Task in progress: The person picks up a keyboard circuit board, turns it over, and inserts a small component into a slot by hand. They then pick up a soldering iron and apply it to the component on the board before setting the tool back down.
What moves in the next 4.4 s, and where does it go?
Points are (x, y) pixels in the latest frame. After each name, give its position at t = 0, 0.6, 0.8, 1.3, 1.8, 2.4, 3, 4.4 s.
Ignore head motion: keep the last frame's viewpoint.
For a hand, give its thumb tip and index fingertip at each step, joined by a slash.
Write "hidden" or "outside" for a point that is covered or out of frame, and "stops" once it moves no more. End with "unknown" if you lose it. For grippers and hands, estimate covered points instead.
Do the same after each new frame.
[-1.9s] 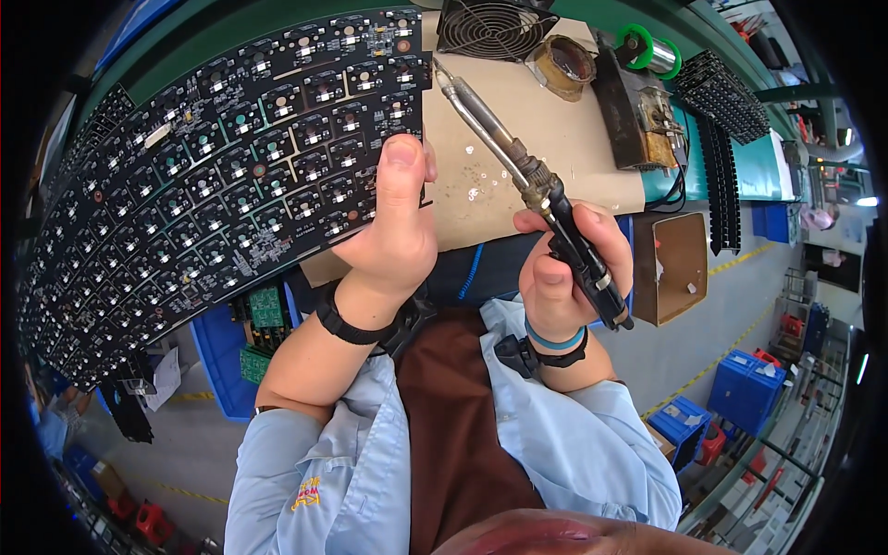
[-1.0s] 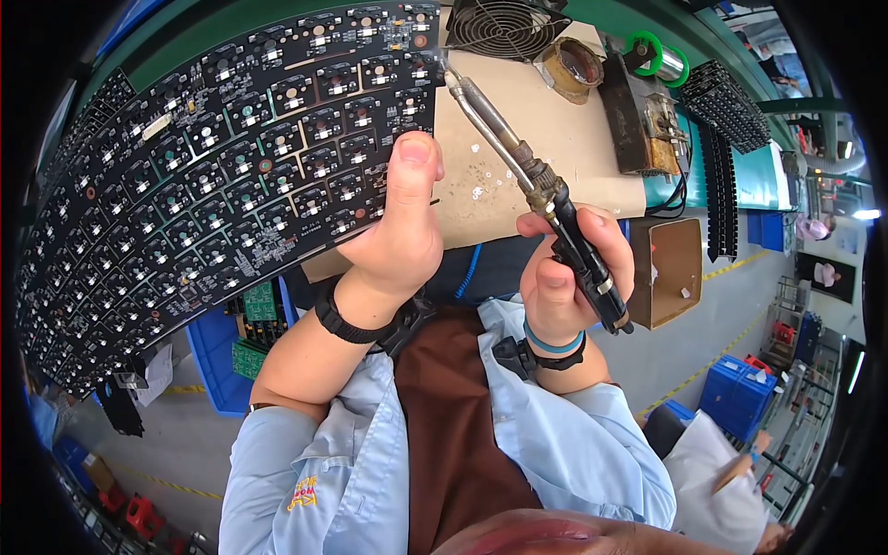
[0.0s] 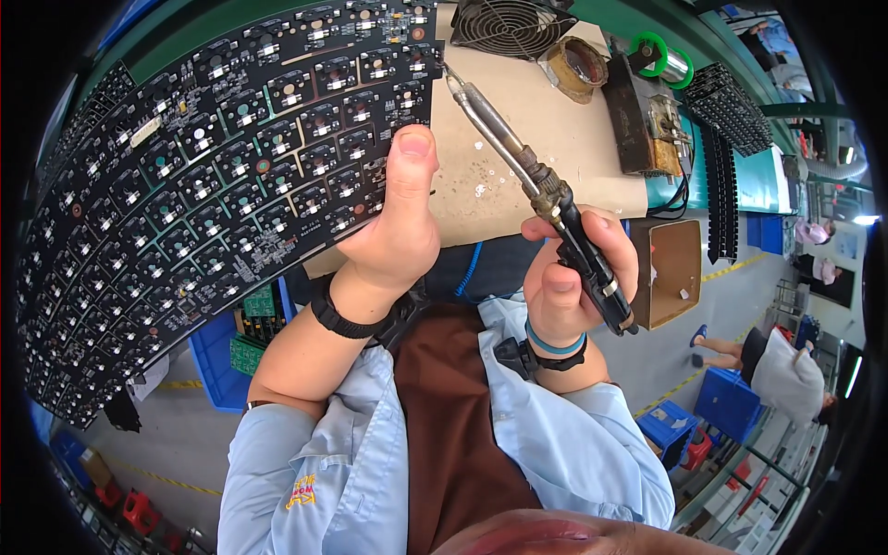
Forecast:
black keyboard circuit board: (205, 183) (204, 181) (205, 179) (205, 179) (206, 180) (210, 153) (240, 129) (209, 204)
soldering iron: (552, 197) (549, 197) (549, 197) (550, 196) (547, 199) (624, 151) (654, 191) (578, 214)
left hand: (415, 128)/(423, 129) (417, 127)/(424, 129) (419, 125)/(424, 129) (421, 126)/(418, 116) (416, 129)/(412, 115) (390, 136)/(366, 86) (419, 146)/(424, 50) (462, 175)/(428, 121)
right hand: (550, 283)/(592, 214) (541, 277)/(584, 215) (543, 279)/(586, 216) (547, 284)/(588, 212) (544, 285)/(584, 213) (617, 149)/(640, 135) (645, 246)/(672, 202) (565, 307)/(611, 235)

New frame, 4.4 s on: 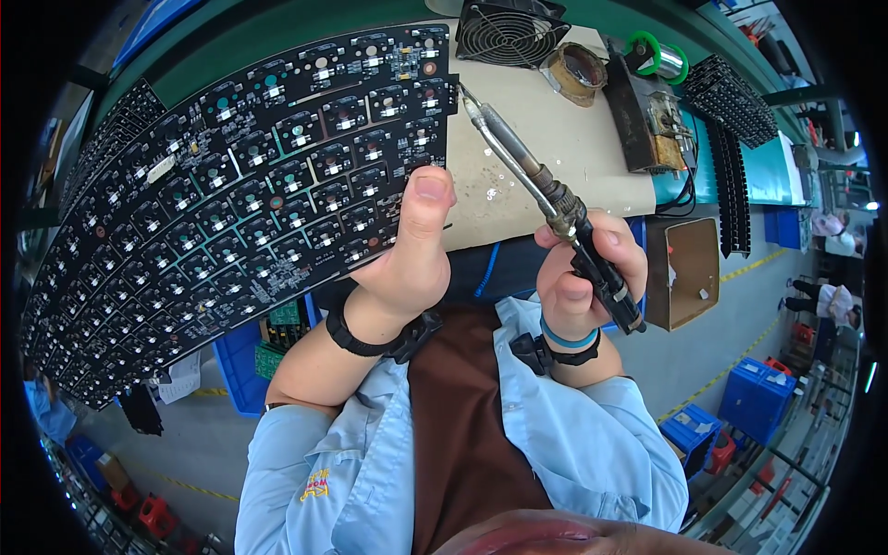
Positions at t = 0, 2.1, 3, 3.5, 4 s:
black keyboard circuit board: (222, 215) (232, 226) (225, 233) stops
left hand: (441, 181)/(408, 135) (431, 183)/(423, 149) (430, 180)/(385, 124) stops

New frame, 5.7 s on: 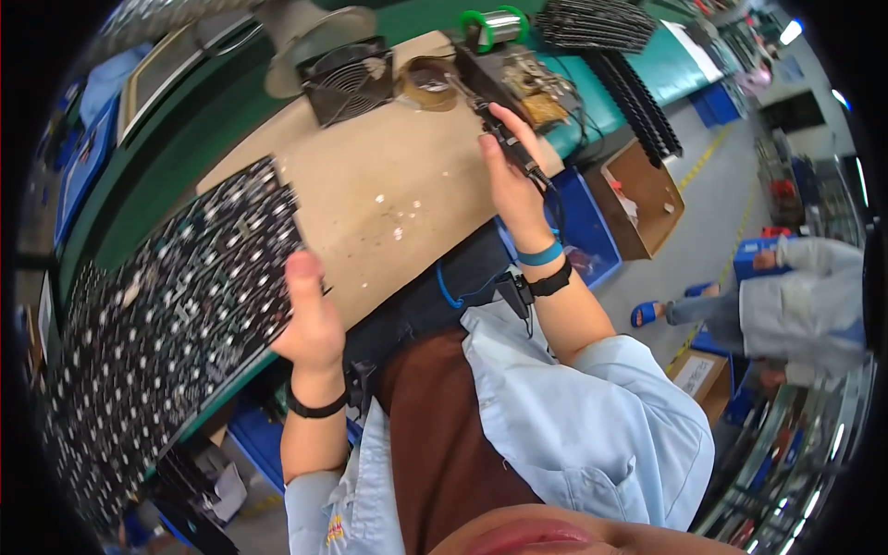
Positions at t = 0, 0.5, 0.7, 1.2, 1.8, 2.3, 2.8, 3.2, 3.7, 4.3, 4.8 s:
black keyboard circuit board: (173, 316) (178, 286) (179, 288) (182, 293) (184, 299) (186, 318) (172, 322) (156, 266) (195, 269) (472, 144) (319, 181)
soldering iron: (497, 129) (479, 194) (447, 222) (436, 226) (433, 226) (441, 228) (503, 113) (488, 75) (467, 115) stops
left hand: (301, 256)/(294, 248) (315, 242)/(299, 222) unknown
right hand: (491, 137)/(497, 114) (500, 247)/(516, 181) (474, 286)/(488, 216) (463, 289)/(471, 220) (461, 290)/(469, 220) (472, 292)/(476, 220) (509, 119)/(508, 100) (513, 96)/(481, 80) (486, 204)/(441, 193) (529, 294)/(513, 270) (472, 301)/(463, 290)

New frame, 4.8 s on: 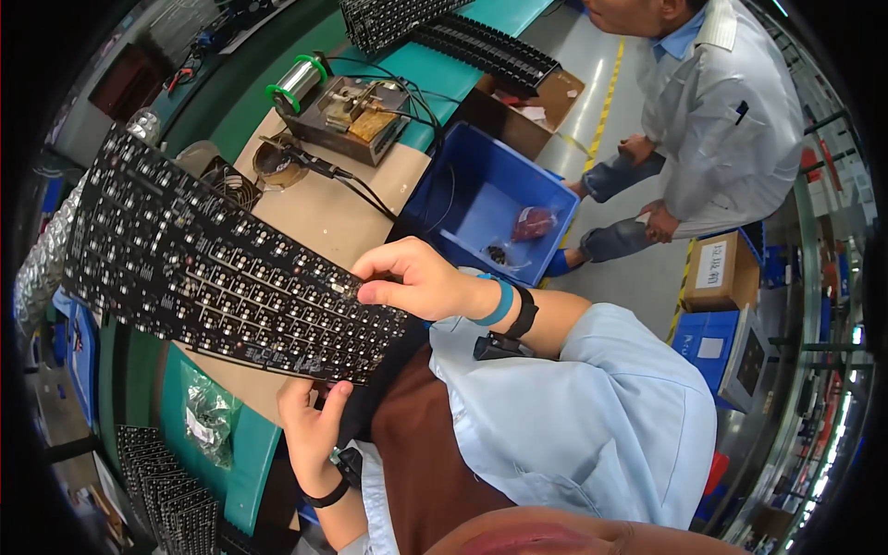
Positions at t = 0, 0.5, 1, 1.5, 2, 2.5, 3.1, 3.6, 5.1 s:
black keyboard circuit board: (222, 271) (204, 292) (216, 302) (239, 324) (252, 305) (264, 283) (246, 282) (215, 325) (438, 248)
left hand: (351, 384)/(339, 372) (319, 392)/(307, 380) (303, 362)/(280, 342) (302, 354)/(288, 321) (313, 347)/(313, 318) (272, 360)/(275, 330) (247, 347)/(247, 330) (226, 346)/(234, 331) (339, 313)/(346, 276)
right hand: (360, 297)/(353, 293) (335, 306)/(326, 301) (387, 240)/(348, 244) (361, 357)/(340, 330) (371, 320)/(392, 311) (391, 280)/(400, 290) (387, 270)/(368, 273) (351, 356)/(332, 337) (464, 281)/(465, 262)

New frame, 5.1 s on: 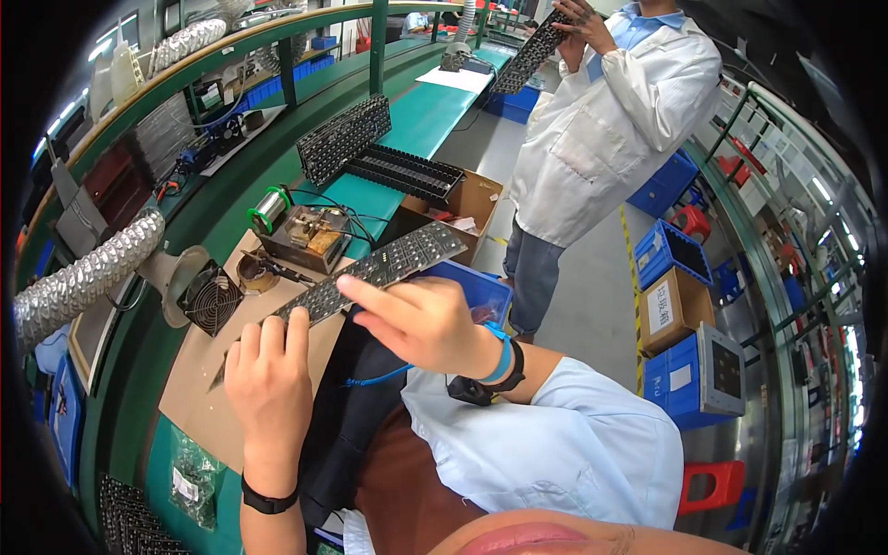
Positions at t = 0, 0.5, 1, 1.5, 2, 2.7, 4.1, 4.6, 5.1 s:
black keyboard circuit board: (347, 289) (374, 241) (383, 155) (385, 131) (396, 134) (353, 145) stops
left hand: (290, 341)/(294, 311) (262, 358)/(214, 319) (250, 384)/(213, 353) (237, 399)/(205, 368) (250, 392)/(220, 364) (253, 399)/(221, 372) (252, 415)/(217, 387) (248, 474)/(206, 452) unknown
right hand: (367, 311)/(357, 287) (433, 200)/(434, 194) (456, 124)/(455, 123) (446, 107)/(445, 105) (430, 104)/(428, 102) (382, 113)/(382, 115) (406, 125)/(402, 113) (344, 316)/(327, 308) (284, 407)/(271, 407)

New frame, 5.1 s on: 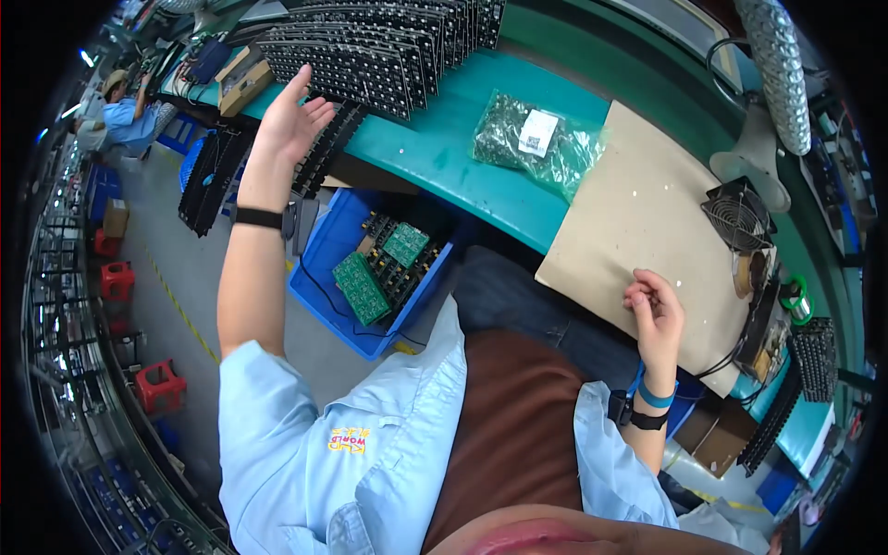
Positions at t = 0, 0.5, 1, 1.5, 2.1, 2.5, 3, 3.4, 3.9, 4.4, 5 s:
black keyboard circuit board: (337, 76) (329, 79) (289, 75) (383, 146) (432, 198) (434, 200) (571, 161) (736, 239) (727, 190) (738, 218) (743, 261)
small component: hidden hidden hidden hidden hidden hidden hidden (666, 317) (646, 243) (661, 256) hidden
left hand: (303, 69)/(307, 82) (322, 45)/(320, 71) (269, 57)/(269, 75) (288, 123)/(295, 84) (328, 165)/(336, 95) (302, 210)/(304, 113) (498, 181)/(466, 33) (707, 284)/(715, 159) (662, 310)/(700, 172) (607, 261)/(680, 191) (583, 253)/(681, 214)
right hand: (634, 295)/(634, 276) (637, 302)/(638, 284) (634, 299)/(632, 282) (555, 172)/(554, 166) (535, 164)/(536, 161) (534, 158)/(534, 155) (589, 206)/(587, 203) (670, 325)/(659, 319) (641, 262)/(644, 257) (651, 272)/(658, 250) (757, 377)/(773, 339)

